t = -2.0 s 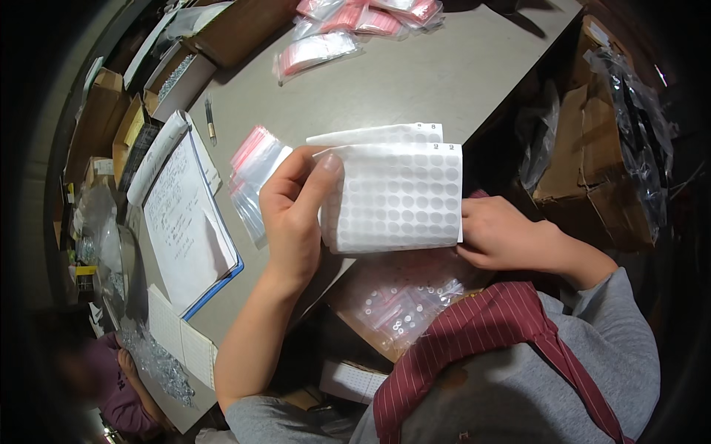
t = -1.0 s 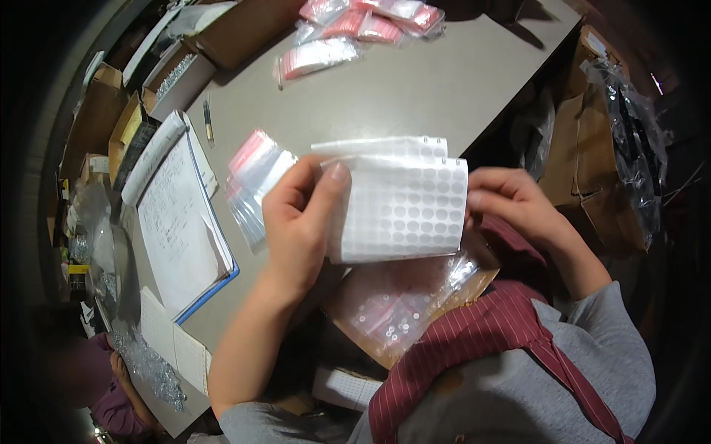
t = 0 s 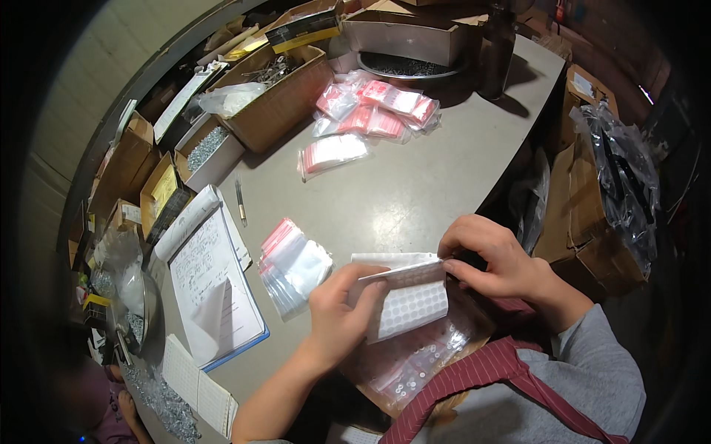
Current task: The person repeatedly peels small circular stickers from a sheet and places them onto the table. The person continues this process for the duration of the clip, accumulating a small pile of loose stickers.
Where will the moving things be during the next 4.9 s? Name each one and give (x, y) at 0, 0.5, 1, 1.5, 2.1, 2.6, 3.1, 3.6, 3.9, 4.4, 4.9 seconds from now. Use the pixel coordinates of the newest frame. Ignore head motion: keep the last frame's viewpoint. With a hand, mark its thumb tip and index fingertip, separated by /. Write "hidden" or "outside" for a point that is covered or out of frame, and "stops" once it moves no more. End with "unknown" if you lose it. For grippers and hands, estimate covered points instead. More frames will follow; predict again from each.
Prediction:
white sheets of round stickers: (404, 295) (406, 293) (419, 296) (415, 290) (420, 290) (422, 292) (421, 291) (421, 293) (411, 289) (402, 282) (399, 285)
small clear zip bag: hidden hidden hidden (359, 210) (368, 208) (422, 155) hidden hidden hidden (419, 164) (419, 164)
left hand: (378, 284)/(380, 274) (382, 277)/(382, 269) (402, 294)/(403, 284) (400, 294)/(398, 284) (405, 295)/(405, 280) (405, 298)/(407, 281) (404, 292)/(404, 279) (403, 292)/(401, 277) (391, 283)/(388, 269) (378, 280)/(377, 266) (376, 275)/(375, 264)
right hand: (455, 266)/(453, 253) (460, 256)/(447, 249) (329, 256)/(300, 252) (382, 197)/(386, 193) (373, 208)/(384, 192) (410, 166)/(432, 162) (395, 166)/(389, 161) (408, 170)/(399, 161) (403, 160)/(402, 146) (439, 243)/(438, 228) (448, 240)/(437, 233)

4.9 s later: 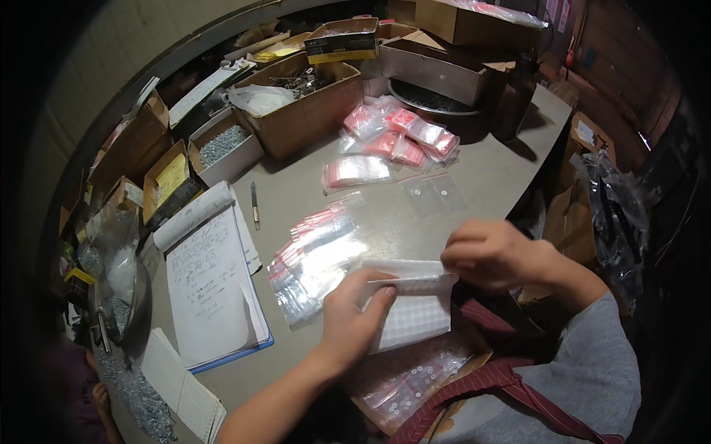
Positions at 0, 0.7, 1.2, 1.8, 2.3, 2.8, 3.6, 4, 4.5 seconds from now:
white sheets of round stickers: (412, 304) (416, 307) (417, 305) (417, 305) (387, 283) (409, 296) (414, 305) (414, 311) (419, 299)
left hand: (390, 293)/(389, 283) (397, 295)/(394, 288) (397, 294)/(394, 285) (393, 293)/(392, 285) (344, 267)/(349, 249) (385, 285)/(386, 276) (393, 300)/(392, 278) (393, 286)/(395, 281) (394, 303)/(400, 289)
right hand: (462, 266)/(454, 258) (457, 191)/(462, 180) (430, 194)/(426, 183) (442, 241)/(424, 199) (455, 349)/(433, 351) (488, 268)/(475, 258) (435, 277)/(425, 265) (436, 277)/(427, 275) (443, 270)/(435, 249)

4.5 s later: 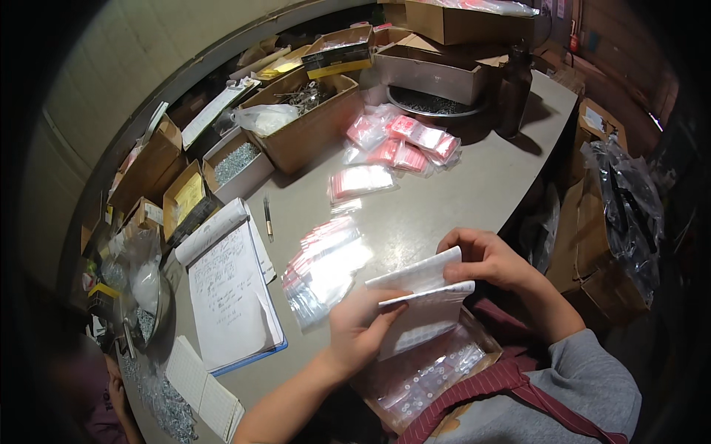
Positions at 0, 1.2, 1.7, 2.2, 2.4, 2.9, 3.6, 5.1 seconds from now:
white sheets of round stickers: (422, 302) (428, 320) (429, 324) (425, 321) (427, 323) (425, 315) (421, 308) (423, 308)
left hand: (398, 307)/(403, 293) (411, 317)/(410, 300) (408, 313)/(415, 299) (403, 307)/(409, 290) (406, 310)/(412, 293) (397, 304)/(402, 292) (395, 298)/(398, 292) (409, 297)/(412, 280)
right hand: (446, 273)/(439, 252) (439, 276)/(435, 268) (437, 287)/(438, 275) (438, 292)/(441, 281) (436, 294)/(438, 281) (445, 284)/(444, 278) (448, 284)/(450, 270) (355, 188)/(362, 190)

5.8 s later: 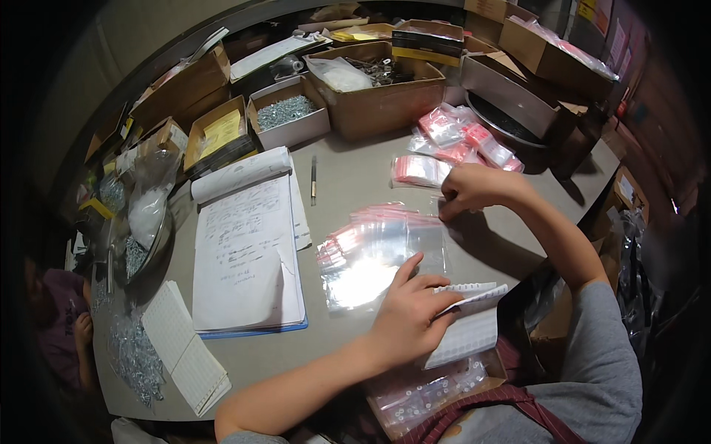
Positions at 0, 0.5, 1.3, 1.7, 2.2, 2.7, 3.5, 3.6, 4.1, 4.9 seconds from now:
small clear zip bag: (447, 213) (456, 211) (486, 193) (506, 198) stops
small clear zip bag: (427, 242) (425, 242) (441, 241) (435, 246) (473, 223) stops
small clear zip bag: hidden hidden hidden hidden (438, 245) (465, 247) (465, 247) (465, 247) (465, 247) (442, 234)
left hand: (451, 315)/(461, 296) (453, 315)/(457, 298) (449, 318)/(454, 301) (451, 318)/(456, 301) (454, 328)/(463, 313) (447, 317)/(448, 302) (438, 318)/(451, 301) (434, 320)/(454, 302) (437, 320)/(453, 303) (452, 317)/(457, 302)
right hand: (443, 217)/(456, 206) (424, 248)/(426, 235) (477, 228)/(479, 215) (431, 250)/(428, 232) (457, 270)/(450, 241) (496, 248)/(491, 220) (493, 304)/(485, 283) (491, 301)/(481, 279) (487, 304)/(477, 289) (453, 245)/(453, 228)

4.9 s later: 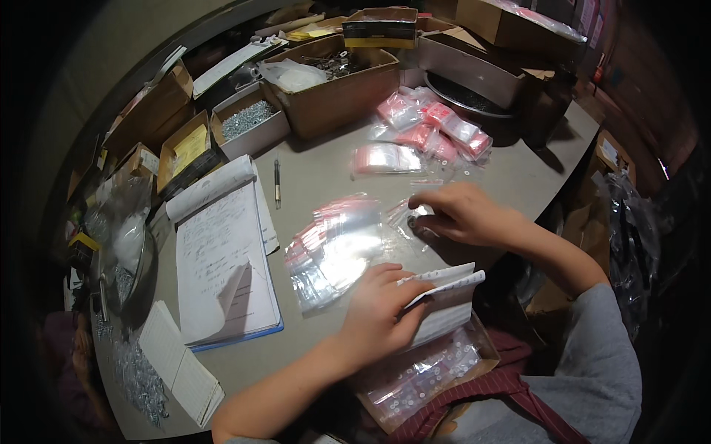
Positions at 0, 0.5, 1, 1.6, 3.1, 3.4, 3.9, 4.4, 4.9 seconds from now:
white sheets of round stickers: (444, 303) (444, 304) (447, 307) (446, 307) (430, 316) (429, 312) stops
left hand: (427, 304)/(429, 288) (428, 304)/(429, 289) (430, 304)/(432, 290) (430, 305)/(430, 288) (419, 298)/(413, 287) (420, 295)/(415, 284) (427, 293)/(419, 287) (426, 294)/(417, 287) (420, 293)/(414, 284)
right hand: (422, 230)/(421, 212) (440, 217)/(427, 201) (429, 219)/(416, 208) (412, 213)/(403, 202) (457, 289)/(447, 272) (460, 291)/(450, 277) (429, 186)/(435, 178) (431, 213)/(429, 202) (464, 273)/(464, 259)

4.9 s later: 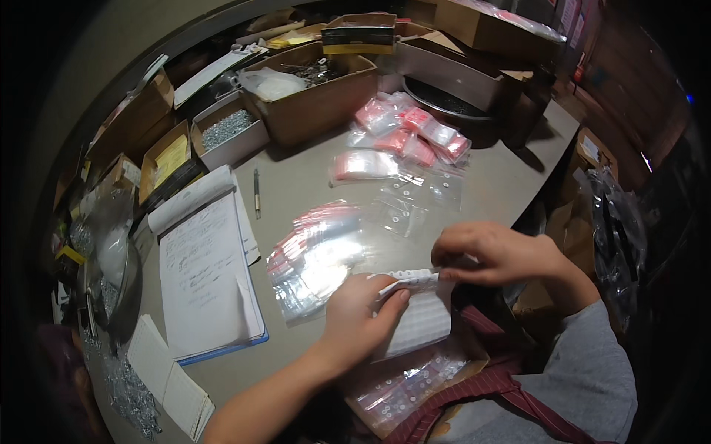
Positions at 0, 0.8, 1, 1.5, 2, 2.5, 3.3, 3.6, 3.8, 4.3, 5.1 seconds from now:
white sheets of round stickers: (416, 313) (417, 311) (418, 311) (421, 309) (421, 311) (416, 307) (418, 307) (419, 308) (418, 308) (418, 308) (441, 333)
small clear zip bag: (409, 183) (409, 183) (409, 183) (409, 183) (409, 183) (409, 183) (409, 183) (409, 183) (409, 183) (409, 183) (411, 213)
small clear zip bag: (444, 189) (444, 189) (442, 190) (429, 226) (434, 228) (434, 228) (434, 228) (434, 228) (434, 228) (434, 228) (412, 237)
small clear zip bag: (397, 216) (397, 216) (397, 216) (397, 216) (397, 216) (397, 216) (397, 216) (397, 216) (397, 216) (397, 216) (399, 232)
left hand: (405, 297)/(399, 288) (395, 298)/(391, 292) (400, 299)/(395, 288) (402, 299)/(396, 289) (406, 298)/(400, 288) (399, 294)/(394, 287) (401, 294)/(394, 287) (405, 296)/(397, 284) (406, 295)/(398, 283) (405, 296)/(399, 284) (416, 345)/(432, 327)
right hand: (448, 275)/(448, 261) (457, 214)/(457, 209) (454, 187)/(457, 188) (436, 205)/(443, 197) (456, 194)/(453, 184) (461, 269)/(457, 256) (430, 141)/(428, 139) (429, 172)/(432, 176) (427, 182)/(430, 185) (425, 187)/(431, 178) (411, 247)/(401, 215)

